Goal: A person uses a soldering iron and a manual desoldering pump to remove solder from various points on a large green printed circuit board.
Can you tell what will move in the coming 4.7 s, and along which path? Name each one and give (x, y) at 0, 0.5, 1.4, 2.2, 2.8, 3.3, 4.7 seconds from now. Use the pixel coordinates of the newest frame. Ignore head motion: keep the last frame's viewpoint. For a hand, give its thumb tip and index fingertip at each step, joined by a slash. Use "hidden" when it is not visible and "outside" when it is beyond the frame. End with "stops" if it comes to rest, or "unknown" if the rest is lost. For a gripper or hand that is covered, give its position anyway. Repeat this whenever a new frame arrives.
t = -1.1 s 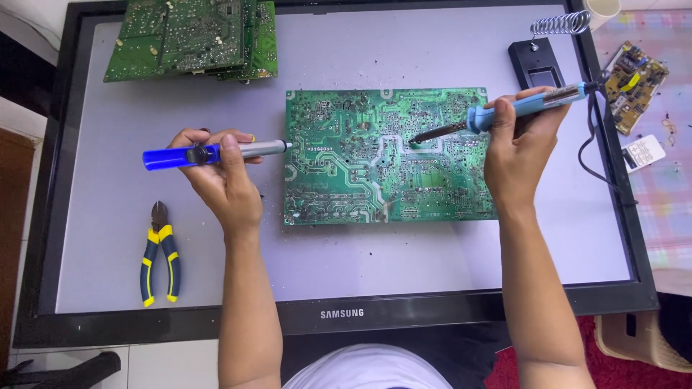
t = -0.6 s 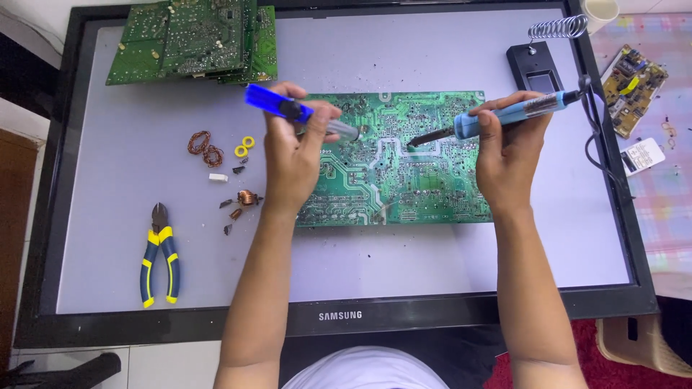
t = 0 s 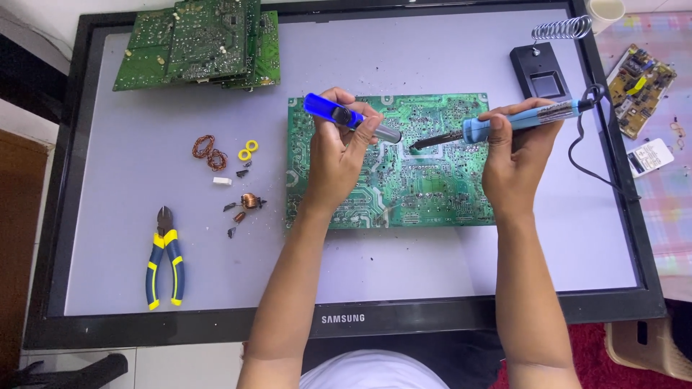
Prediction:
light blue soldering iron: (491, 126) (486, 123) (500, 129) (508, 127) (499, 132) (499, 130) (506, 124)
blue and silver desoldering pump: (353, 119) (360, 118) (379, 121) (320, 127) (332, 145) (344, 135) (329, 131)
left hand: (374, 117)/(352, 102) (378, 117)/(361, 102) (396, 125)/(386, 111) (331, 119)/(326, 109) (308, 131)/(348, 156) (349, 132)/(367, 122) (348, 131)/(338, 119)
right hand: (497, 111)/(515, 108) (489, 106)/(509, 102) (516, 113)/(533, 112) (529, 111)/(537, 115) (513, 116)/(532, 119) (510, 115)/(530, 115) (535, 110)/(542, 119)

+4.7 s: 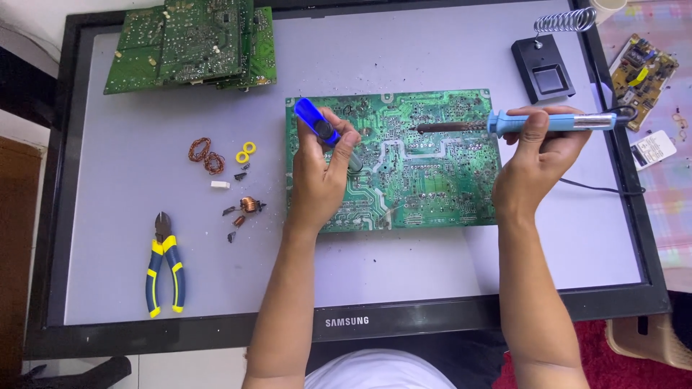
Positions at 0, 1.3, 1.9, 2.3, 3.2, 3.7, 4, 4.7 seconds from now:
light blue soldering iron: (512, 123) (473, 131) (491, 124) (503, 125) (498, 123) (495, 122) (496, 124) (487, 125)
blue and silver desoldering pump: (330, 135) (321, 132) (370, 113) (377, 109) (327, 139) (323, 146) stops
left hand: (350, 135)/(338, 123) (340, 126)/(327, 118) (389, 110)/(379, 100) (397, 109)/(388, 98) (346, 133)/(334, 124) (342, 138)/(329, 129) stops
right hand: (543, 109)/(549, 117) (473, 132)/(485, 129) (504, 111)/(515, 111) (520, 113)/(531, 114) (520, 108)/(523, 108) (516, 110)/(522, 109) (519, 113)/(525, 113) (507, 114)/(515, 116)

